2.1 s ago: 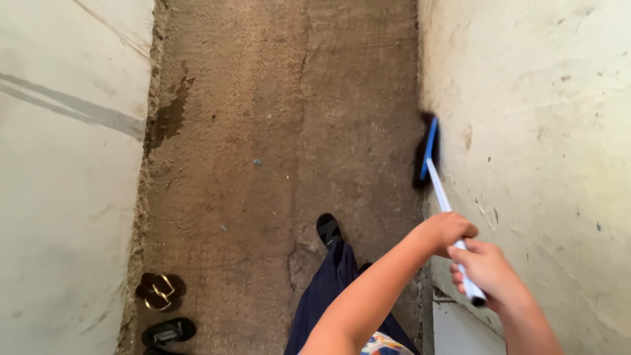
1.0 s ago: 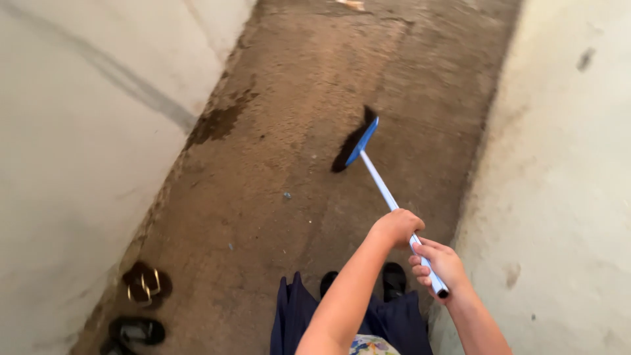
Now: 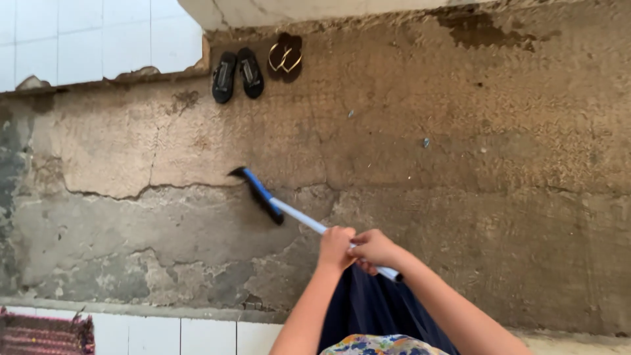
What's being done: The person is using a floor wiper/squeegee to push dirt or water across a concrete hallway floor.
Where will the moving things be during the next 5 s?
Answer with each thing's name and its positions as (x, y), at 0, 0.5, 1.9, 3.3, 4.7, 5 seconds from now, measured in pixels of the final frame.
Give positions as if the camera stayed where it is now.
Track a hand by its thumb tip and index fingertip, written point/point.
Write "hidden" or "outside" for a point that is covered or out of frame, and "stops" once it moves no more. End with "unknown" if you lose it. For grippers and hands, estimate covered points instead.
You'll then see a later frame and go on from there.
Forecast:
blue broom with black bristles: (299, 216) (421, 176) (343, 166) (614, 161) (413, 60) (528, 69)
left hand: (361, 247)/(352, 244) (462, 251)/(458, 244) (392, 229)/(390, 222) (630, 251)/outside (470, 103)/(469, 98) (582, 122)/(571, 124)
right hand: (350, 252)/(349, 242) (452, 252)/(454, 264) (388, 224)/(383, 228) (622, 253)/(617, 251) (470, 111)/(455, 108) (604, 125)/(588, 127)

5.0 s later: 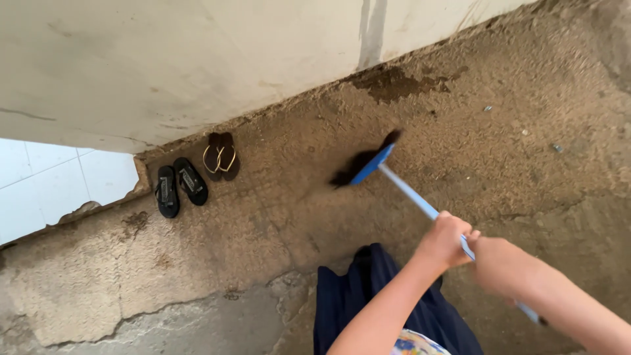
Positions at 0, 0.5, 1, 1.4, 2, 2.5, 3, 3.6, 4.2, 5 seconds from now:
blue broom with black bristles: (411, 194) (314, 177) (394, 143) (350, 148) (371, 168) (491, 164) (403, 183) (583, 187) (515, 222) (569, 236)
left hand: (472, 243)/(463, 244) (372, 198)/(366, 206) (464, 180)/(456, 181) (401, 167)/(401, 161) (443, 193)/(439, 197) (561, 196)/(553, 200) (474, 224)/(467, 221) outside/(623, 269) (570, 263)/(557, 264) (627, 285)/(617, 281)
right hand: (483, 266)/(475, 257) (392, 221)/(377, 207) (499, 186)/(480, 178) (419, 180)/(409, 169) (459, 207)/(441, 200) (587, 215)/(570, 215) (481, 244)/(470, 227) outside (574, 279)/(573, 286) outside

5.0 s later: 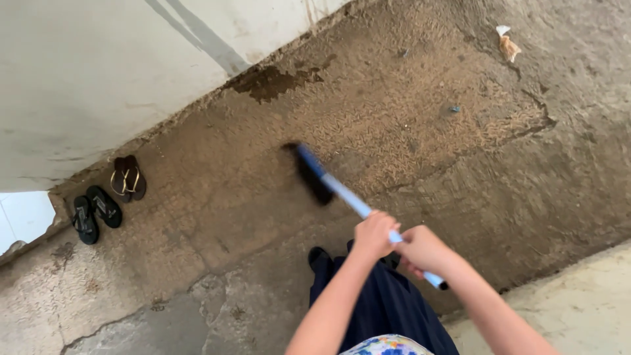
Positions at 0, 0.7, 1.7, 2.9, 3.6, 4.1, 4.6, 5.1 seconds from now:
blue broom with black bristles: (346, 195) (387, 192) (345, 117) outside outside outside outside (393, 159)
tiny pale blue scrap: (404, 52) (404, 52) (404, 52) (404, 52) outside outside stops
left hand: (397, 231)/(392, 229) (443, 225)/(435, 225) (389, 152)/(382, 149) (482, 4)/(469, 13) outside (476, 16)/(469, 13) (469, 28)/(472, 23) (318, 150)/(321, 153)
right hand: (394, 243)/(398, 253) (442, 242)/(441, 247) (384, 153)/(385, 159) outside/(482, 1) outside outside outside/(467, 10) (328, 126)/(317, 125)

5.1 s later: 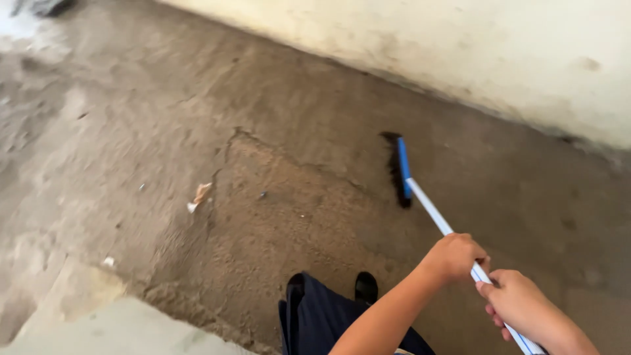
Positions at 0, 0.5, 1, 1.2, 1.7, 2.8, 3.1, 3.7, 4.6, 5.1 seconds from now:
blue broom with black bristles: (431, 209) (289, 232) (310, 201) (252, 215) (233, 197) (407, 152) (407, 153) (411, 103) (234, 42) (205, 57)
left hand: (479, 274)/(480, 269) (321, 286)/(322, 279) (337, 254)/(337, 252) (280, 254)/(285, 249) (281, 244)/(279, 242) (448, 213)/(450, 207) (424, 196)/(428, 195) (450, 154)/(446, 150) (289, 61)/(285, 60) (252, 70)/(248, 67)
right hand: (476, 281)/(480, 292) (320, 291)/(324, 298) (308, 271)/(313, 279) (260, 267)/(269, 274) (250, 262)/(259, 270) (440, 223)/(440, 219) (414, 197)/(414, 207) (446, 150)/(444, 159) (281, 57)/(285, 63) (242, 55)/(246, 63)

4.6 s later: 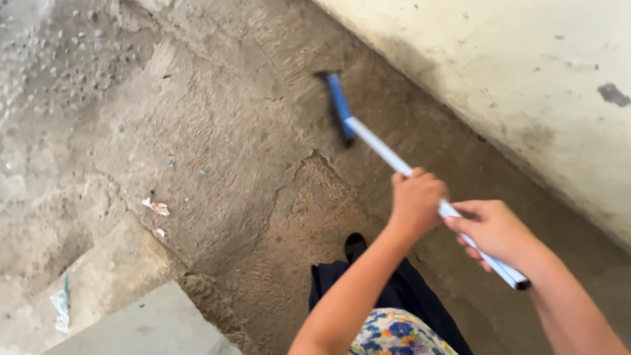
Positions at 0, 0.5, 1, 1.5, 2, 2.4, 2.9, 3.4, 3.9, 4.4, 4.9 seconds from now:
blue broom with black bristles: (383, 151) (334, 132) (329, 61) (224, 117) (190, 124) (120, 136) (217, 212) (131, 187) (183, 276) (82, 194) (131, 219)
left hand: (442, 201)/(439, 201) (381, 162)/(377, 156) (378, 90)/(375, 93) (282, 108)/(282, 114) (240, 115)/(236, 113) (175, 107)/(177, 110) (211, 156)/(213, 159) (143, 139)/(147, 141) (178, 209)/(175, 228) (69, 146)/(82, 144) (138, 158)/(133, 176)
right hand: (445, 219)/(442, 213) (383, 161)/(381, 165) (370, 102)/(379, 109) (288, 109)/(286, 115) (216, 122)/(221, 125) (177, 112)/(179, 111) (219, 154)/(225, 151) (148, 139)/(152, 135) (172, 204)/(177, 219) (55, 129)/(67, 146) (100, 154)/(107, 168)

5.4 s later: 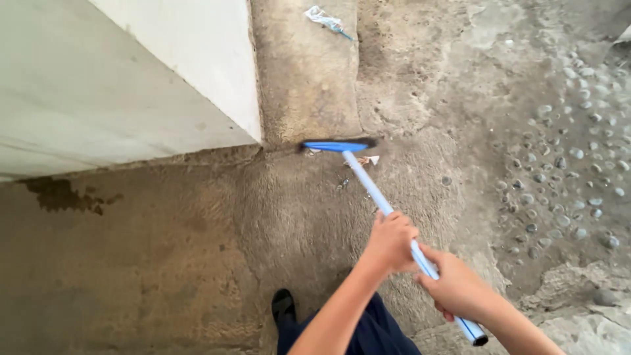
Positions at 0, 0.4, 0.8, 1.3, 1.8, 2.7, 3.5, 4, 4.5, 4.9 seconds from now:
blue broom with black bristles: (369, 185) (271, 250) (407, 187) (328, 224) (380, 188) (386, 217) (419, 239) (491, 273) (546, 316) (459, 251)
crumpled orange and white wrapper: (365, 161) (365, 161) (393, 153) (445, 124) stops
left hand: (418, 264)/(410, 246) (322, 271)/(317, 250) (410, 238)/(405, 239) (375, 286)/(367, 275) (408, 255)/(396, 252) (417, 277)/(411, 272) (450, 300)/(440, 299) outside/(496, 350) outside (472, 319)/(487, 316)
right hand: (414, 276)/(416, 245) (324, 283)/(326, 285) (390, 264)/(388, 264) (368, 294)/(364, 282) (383, 269)/(382, 264) (407, 287)/(399, 272) (437, 311)/(431, 295) outside outside outside/(483, 340)

